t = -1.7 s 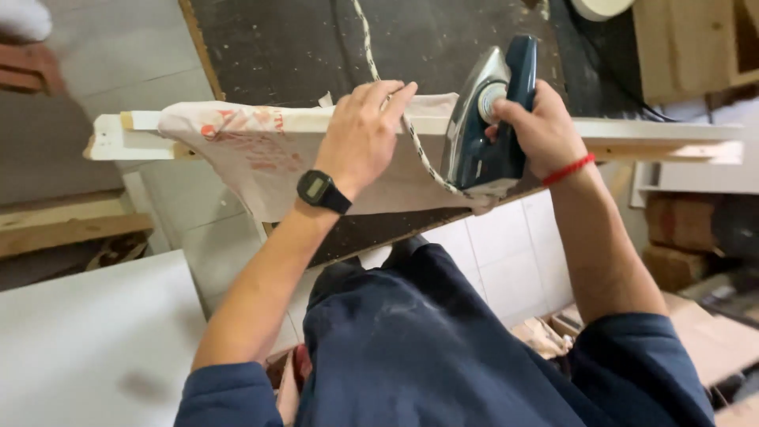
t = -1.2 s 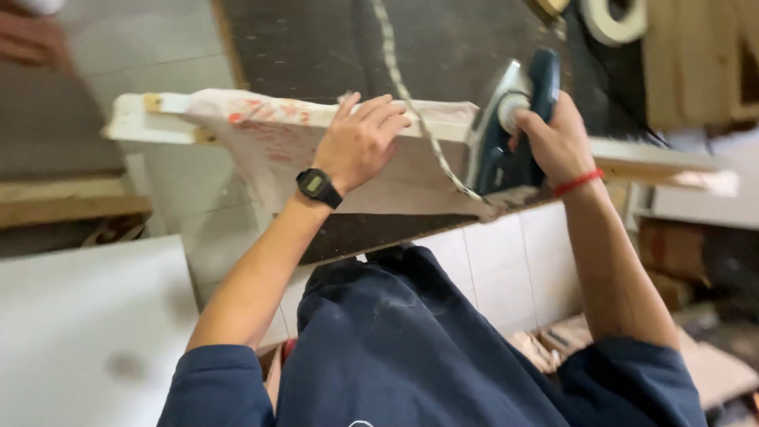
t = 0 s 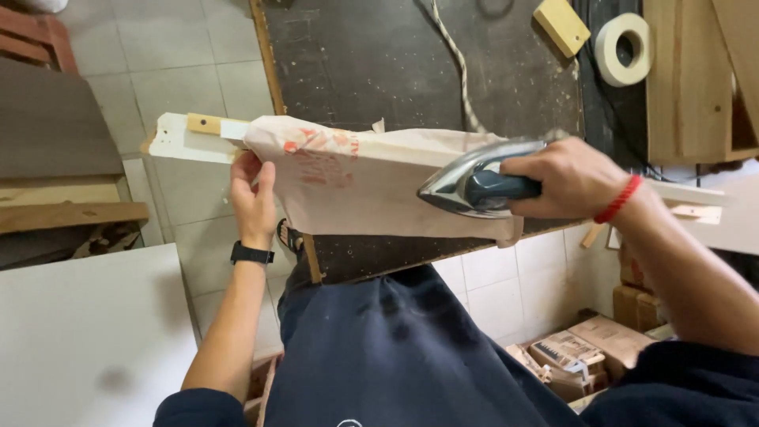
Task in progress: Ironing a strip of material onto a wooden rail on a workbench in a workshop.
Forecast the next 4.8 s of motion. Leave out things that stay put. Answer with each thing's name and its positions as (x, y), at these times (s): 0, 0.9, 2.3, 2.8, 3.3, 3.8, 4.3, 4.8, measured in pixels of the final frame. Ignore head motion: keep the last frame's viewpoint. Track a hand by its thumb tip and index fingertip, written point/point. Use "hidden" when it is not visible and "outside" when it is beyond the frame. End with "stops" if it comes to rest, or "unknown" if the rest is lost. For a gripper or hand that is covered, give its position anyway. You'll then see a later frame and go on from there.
dark blue and chrome clothes iron: (492, 180) (525, 180) (534, 181) (504, 181) (468, 172) (432, 164) (377, 159) (298, 152)
pale pink cloth with red print: (379, 178) (388, 179) (388, 182) (371, 183) (346, 176) (312, 175) (275, 176) (271, 188)
left hand: (266, 165)/(253, 150) (239, 155)/(243, 157) (242, 144)/(246, 147) (216, 132)/(221, 137) (192, 123)/(201, 126) (149, 123)/(163, 130) (119, 136)/(133, 139) (171, 165)/(168, 158)
right hand: (512, 200)/(517, 188) (525, 200)/(534, 183) (543, 175)/(549, 172) (516, 172)/(528, 175) (479, 160)/(491, 169) (435, 151)/(451, 154) (374, 142)/(406, 146) (285, 129)/(325, 136)

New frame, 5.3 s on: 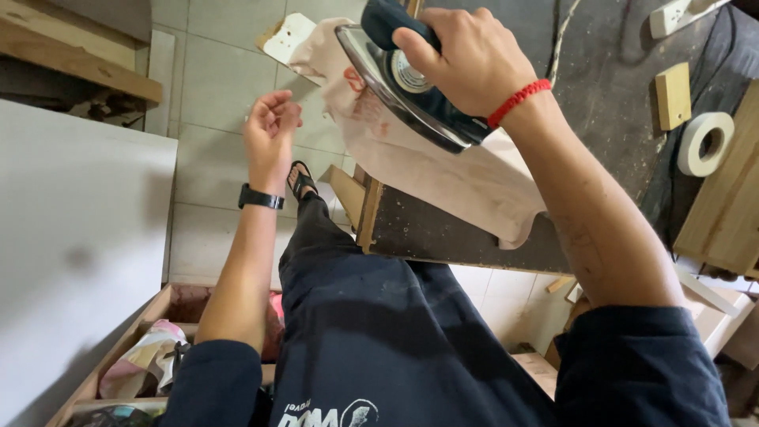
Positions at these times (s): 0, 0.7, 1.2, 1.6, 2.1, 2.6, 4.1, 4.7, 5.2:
dark blue and chrome clothes iron: (409, 78) (549, 161) (550, 174) (521, 156) (468, 121) (412, 82) (565, 189) (524, 157) (460, 117)
pale pink cloth with red print: (421, 160) (453, 152) (454, 149) (438, 146) (415, 152) (415, 152) (431, 150) (419, 146) (421, 162)
left hand: (297, 105)/(291, 97) (398, 114)/(417, 63) (390, 83)/(389, 63) (384, 76)/(382, 60) (346, 78)/(343, 51) (326, 73)/(309, 23) (415, 106)/(419, 87) (381, 77)/(378, 59) (339, 74)/(336, 62)
right hand: (404, 33)/(443, 62) (562, 138)/(577, 161) (564, 157)/(578, 172) (532, 138)/(549, 153) (475, 94)/(505, 118) (409, 46)/(453, 73) (582, 176)/(591, 191) (536, 141)/(557, 159) (466, 95)/(496, 118)

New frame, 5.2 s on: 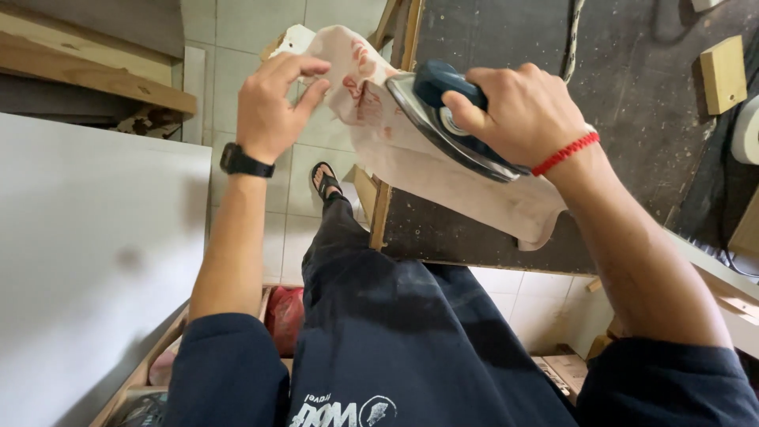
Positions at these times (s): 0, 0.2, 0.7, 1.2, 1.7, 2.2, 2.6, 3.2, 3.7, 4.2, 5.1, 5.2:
dark blue and chrome clothes iron: (453, 119) (423, 102) (371, 73) (374, 68) (435, 91) (548, 149) (591, 177) (578, 184) (499, 148) (406, 104) (408, 113) (437, 127)
left hand: (331, 82)/(327, 70) (313, 88)/(312, 80) (292, 92)/(298, 96) (297, 108)/(298, 114) (292, 115)/(290, 116) (351, 114)/(347, 113) (376, 128)/(374, 128) (367, 144)/(365, 145) (347, 153)/(349, 153) (319, 171)/(327, 172) (348, 184)/(354, 184) (358, 186)/(363, 185)
right hand: (456, 96)/(492, 118) (423, 74)/(463, 98) (354, 27)/(408, 54) (337, 39)/(387, 52) (384, 75)/(406, 83) (509, 143)/(526, 150) (568, 173)/(587, 182) (580, 180)/(595, 184) (496, 142)/(515, 142) (400, 74)/(449, 94) (407, 89)/(446, 107) (436, 105)/(472, 122)

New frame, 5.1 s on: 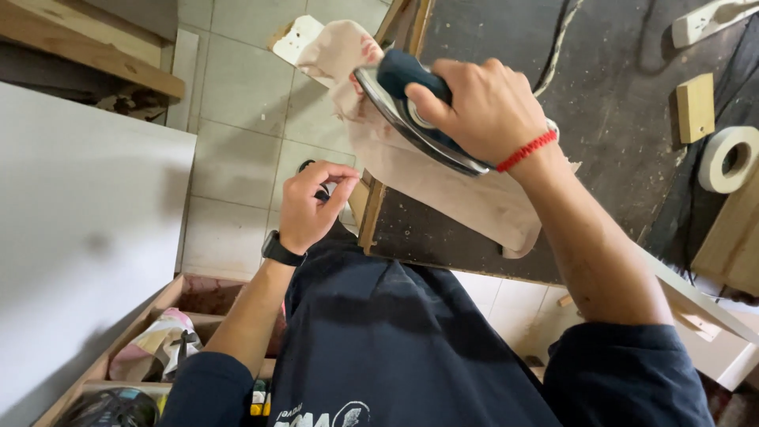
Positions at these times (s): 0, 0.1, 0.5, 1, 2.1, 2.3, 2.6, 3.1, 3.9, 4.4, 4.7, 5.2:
dark blue and chrome clothes iron: (420, 111) (446, 127) (533, 180) (548, 189) (375, 74) (373, 72) (409, 97) (510, 157) (493, 147) (408, 83) (375, 60) (404, 76)
left hand: (353, 177)/(358, 178) (362, 180)/(366, 180) (395, 188)/(397, 187) (405, 192)/(407, 192) (349, 180)/(353, 180) (350, 181)/(355, 181) (356, 182)/(360, 183) (374, 172)/(377, 172) (363, 161)/(366, 161) (339, 163)/(345, 163) stops
right hand: (421, 87)/(456, 109) (447, 106)/(479, 127) (537, 173)/(553, 179) (551, 178)/(563, 183) (354, 29)/(403, 63) (348, 29)/(399, 62) (391, 67)/(431, 94) (509, 149)/(521, 153) (489, 136)/(504, 141) (386, 46)/(432, 74) (329, 10)/(377, 38) (369, 49)/(404, 66)

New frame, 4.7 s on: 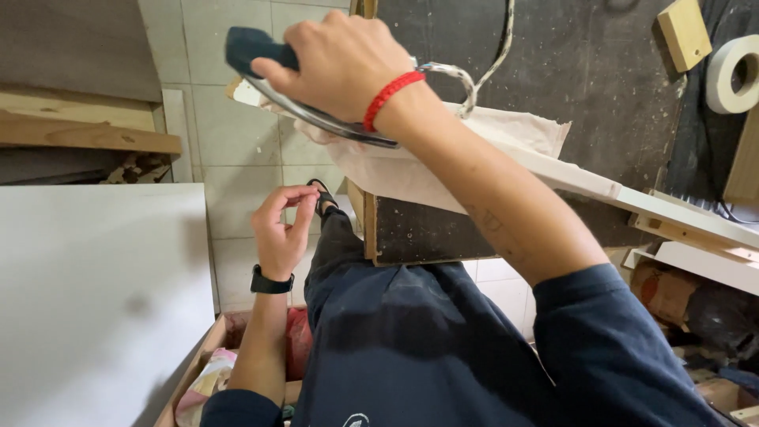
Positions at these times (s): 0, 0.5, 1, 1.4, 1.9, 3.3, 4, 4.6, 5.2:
dark blue and chrome clothes iron: (318, 93) (350, 100) (480, 145) (545, 163) (558, 168) (377, 123) (345, 113) (452, 140) (555, 166)
left hand: (313, 195)/(316, 194) (318, 194)/(323, 193) (357, 193)/(358, 192) (372, 195)/(374, 193) (368, 198)/(373, 198) (328, 201)/(334, 200) (326, 206)/(331, 204) (366, 210)/(367, 208) (406, 209)/(409, 210)
right hand: (259, 62)/(316, 70) (306, 87)/(350, 88) (450, 151)/(474, 141) (535, 166)/(554, 161) (560, 167)/(582, 167) (358, 105)/(404, 108) (312, 89)/(368, 96) (434, 129)/(474, 131) (551, 164)/(576, 162)

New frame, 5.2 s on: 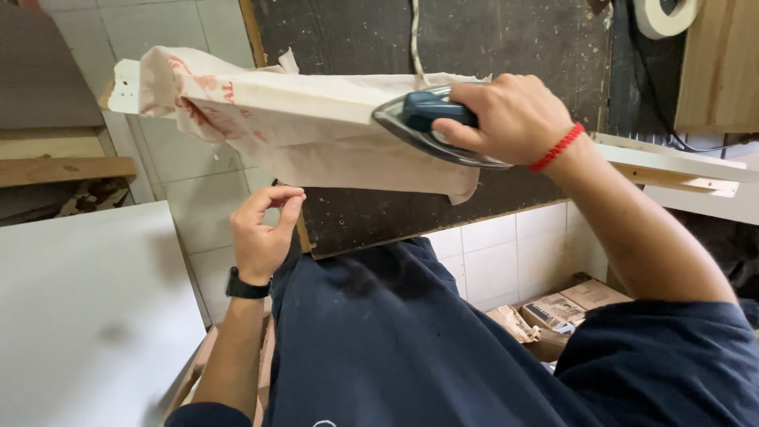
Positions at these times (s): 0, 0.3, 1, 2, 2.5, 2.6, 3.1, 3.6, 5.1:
dark blue and chrome clothes iron: (446, 123) (466, 125) (392, 124) (227, 110) (181, 101) (186, 101) (263, 115) (243, 114) (309, 106)
left hand: (296, 196)/(301, 197) (293, 201)/(297, 200) (274, 201)/(277, 200) (213, 218)/(225, 214) (207, 217)/(217, 212) (208, 217)/(218, 213) (225, 212)/(236, 209) (232, 205)/(243, 202) (241, 203)/(248, 201)
right hand: (439, 122)/(470, 116) (463, 123)/(492, 115) (386, 122)/(414, 109) (202, 82)/(260, 85) (136, 71)/(198, 73) (148, 76)/(210, 75) (246, 96)/(298, 93) (217, 92)/(274, 92) (291, 69)/(345, 92)

